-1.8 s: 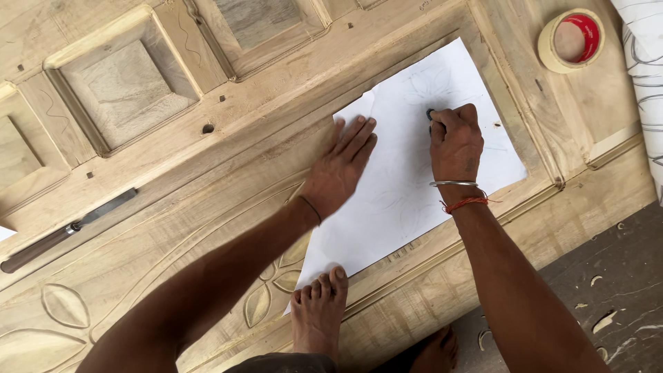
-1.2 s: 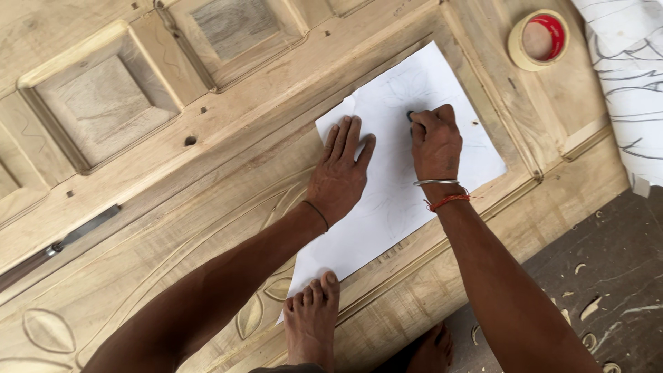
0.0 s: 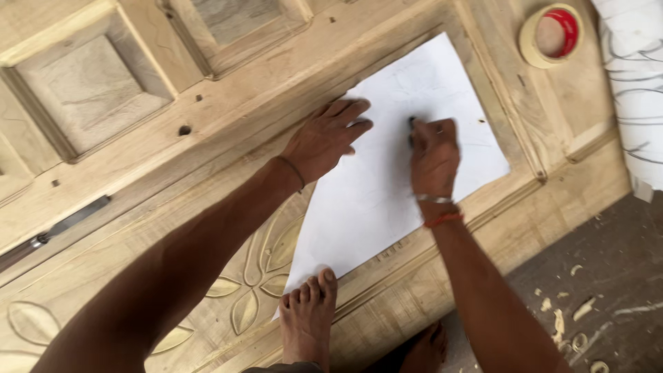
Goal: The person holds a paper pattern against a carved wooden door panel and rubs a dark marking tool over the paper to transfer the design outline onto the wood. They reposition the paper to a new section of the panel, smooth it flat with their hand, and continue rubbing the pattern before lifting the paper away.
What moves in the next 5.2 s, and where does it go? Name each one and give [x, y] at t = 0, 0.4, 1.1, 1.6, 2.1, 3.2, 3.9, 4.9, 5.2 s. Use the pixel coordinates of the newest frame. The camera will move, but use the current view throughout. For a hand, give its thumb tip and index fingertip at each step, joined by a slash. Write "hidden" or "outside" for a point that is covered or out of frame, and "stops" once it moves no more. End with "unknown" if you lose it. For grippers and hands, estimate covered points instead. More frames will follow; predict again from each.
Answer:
small dark marking tool: [412, 122] [396, 131] [348, 136] [365, 132] [381, 142] [339, 153] hidden [346, 149] [287, 200]
left hand: [352, 146]/[367, 124] [349, 124]/[369, 116] [350, 122]/[368, 116] [348, 119]/[370, 115] [352, 127]/[368, 123] [353, 128]/[369, 123] [352, 131]/[370, 126] [343, 130]/[366, 126] [342, 126]/[366, 125]
right hand: [418, 136]/[413, 124] [399, 143]/[395, 129] [356, 145]/[349, 134] [372, 145]/[362, 130] [388, 151]/[384, 138] [342, 166]/[340, 156] [329, 173]/[323, 162] [356, 158]/[348, 149] [302, 207]/[296, 196]

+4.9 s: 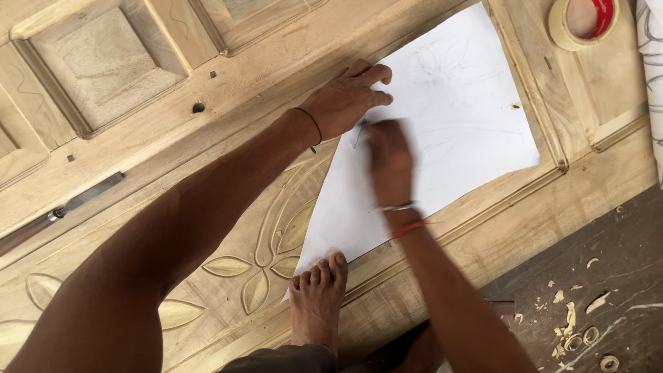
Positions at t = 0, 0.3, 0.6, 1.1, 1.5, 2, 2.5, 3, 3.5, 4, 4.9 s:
small dark marking tool: [365, 125] [302, 177] [337, 156] [392, 124] [367, 127] [365, 132] [399, 125] [504, 115] [499, 106] [508, 107] [450, 74]
left hand: [361, 107]/[386, 103] [361, 103]/[385, 102] [365, 107]/[383, 103] [358, 103]/[383, 100] [365, 101]/[388, 98] [362, 101]/[387, 100] [365, 101]/[390, 101] [366, 95]/[394, 95] [375, 92]/[405, 86] [383, 87]/[412, 84] [386, 88]/[414, 82]
right hand: [374, 136]/[367, 126] [317, 185]/[312, 173] [351, 148]/[344, 135] [404, 129]/[402, 120] [372, 142]/[366, 134] [376, 144]/[369, 134] [412, 130]/[405, 120] [499, 120]/[500, 111] [501, 112]/[500, 107] [507, 114]/[504, 107] [457, 87]/[457, 78]

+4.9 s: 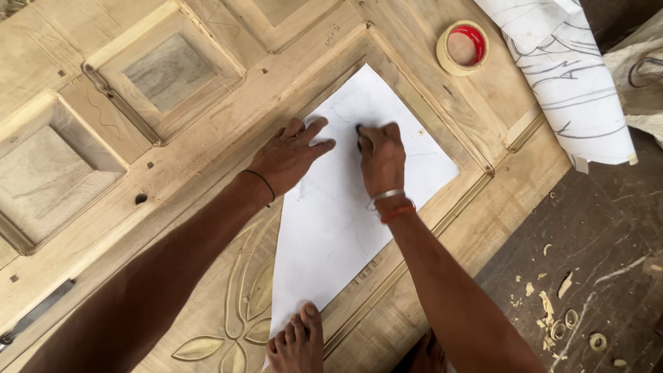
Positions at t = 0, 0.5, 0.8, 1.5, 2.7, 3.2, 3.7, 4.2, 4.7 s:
small dark marking tool: [359, 130] [356, 89] [350, 89] [359, 82] [363, 74] [361, 93] [367, 94] [370, 90] [362, 75]
right hand: [369, 139]/[367, 132] [362, 101]/[357, 93] [358, 94]/[355, 87] [367, 92]/[360, 85] [371, 84]/[366, 80] [371, 91]/[365, 85] [375, 99]/[370, 94] [379, 95]/[374, 89] [370, 82]/[364, 78]

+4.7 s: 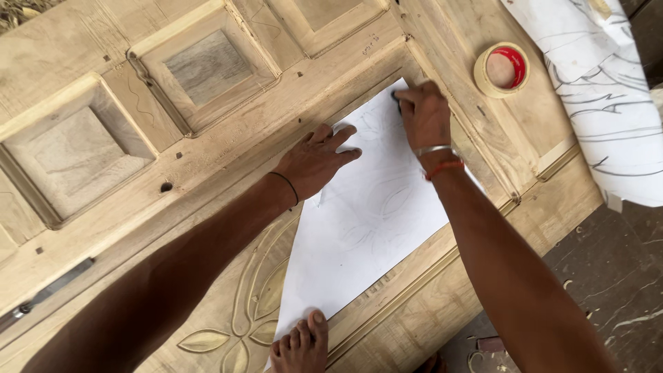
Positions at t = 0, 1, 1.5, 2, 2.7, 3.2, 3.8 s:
small dark marking tool: [396, 95] [373, 110] [416, 139] [390, 162] [449, 174] [508, 141] [486, 156]
left hand: [331, 160]/[356, 153] [333, 164]/[358, 157] [331, 164]/[357, 158] [330, 166]/[357, 160] [330, 168]/[356, 162] [332, 172]/[348, 163] [346, 177]/[362, 164]
right hand: [404, 103]/[397, 99] [376, 119]/[371, 112] [419, 152]/[413, 140] [400, 174]/[391, 161] [454, 173]/[455, 168] [516, 143]/[513, 131] [497, 153]/[483, 161]

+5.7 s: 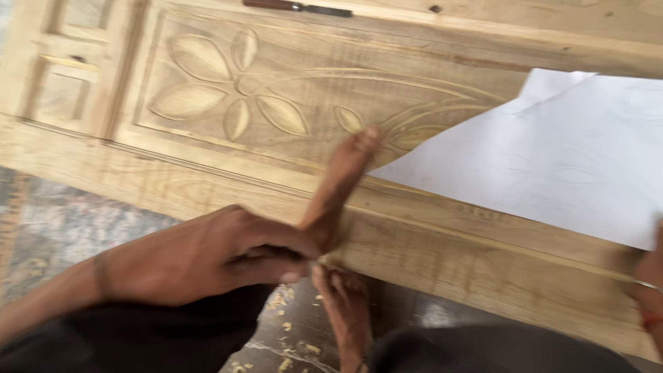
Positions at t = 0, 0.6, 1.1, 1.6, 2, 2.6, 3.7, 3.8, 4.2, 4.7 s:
white paper pattern sheet: [570, 155] [592, 145] [578, 137] [545, 137] [523, 118] [512, 121] [486, 115] [445, 121] [400, 118] [462, 137]
small dark marking tool: hidden outside [650, 226] [617, 207] [585, 186] [619, 206] [519, 207] [494, 200] [460, 186] [505, 238]
left hand: [295, 273]/[315, 265] [254, 284]/[265, 281] [286, 220]/[290, 212] [325, 122]/[357, 96] [363, 153]/[413, 129] [348, 139]/[350, 143] [301, 109]/[305, 96] [297, 96]/[296, 97] [278, 141]/[280, 132] [295, 134]/[301, 129]
right hand: [657, 228]/[641, 238] outside/[662, 247] [652, 210]/[642, 233] [611, 176]/[611, 210] [584, 157]/[580, 182] [614, 176]/[598, 206] [536, 175]/[531, 183] [506, 166]/[500, 173] [472, 151]/[466, 159] [531, 208]/[521, 215]

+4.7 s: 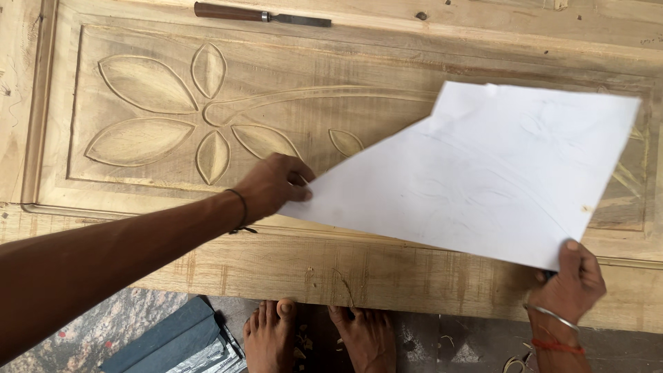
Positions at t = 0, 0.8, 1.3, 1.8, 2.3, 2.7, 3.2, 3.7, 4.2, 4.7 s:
white paper pattern sheet: [492, 174] [497, 201] [526, 160] [268, 60] [230, 35] [318, 49] [287, 85] [278, 137] [387, 118] [391, 178]
small dark marking tool: [548, 275] [554, 310] [555, 229] [556, 148] [413, 171] [371, 208] [408, 202] [388, 232] [429, 229] [470, 225]
left hand: [309, 195]/[312, 185] [303, 180]/[307, 159] [438, 265]/[443, 167] [291, 318]/[279, 293] [287, 318]/[281, 294] [286, 320]/[280, 294] [285, 322]/[280, 297] [247, 105]/[238, 80] [347, 195]/[398, 175] [303, 227]/[330, 183]
right hand: [571, 243]/[559, 249] [576, 274]/[570, 279] [584, 169]/[552, 154] [535, 132]/[545, 114] [399, 158]/[389, 143] [359, 200]/[346, 185] [413, 176]/[392, 159] [369, 231]/[363, 222] [423, 208]/[419, 207] [448, 210]/[448, 205]

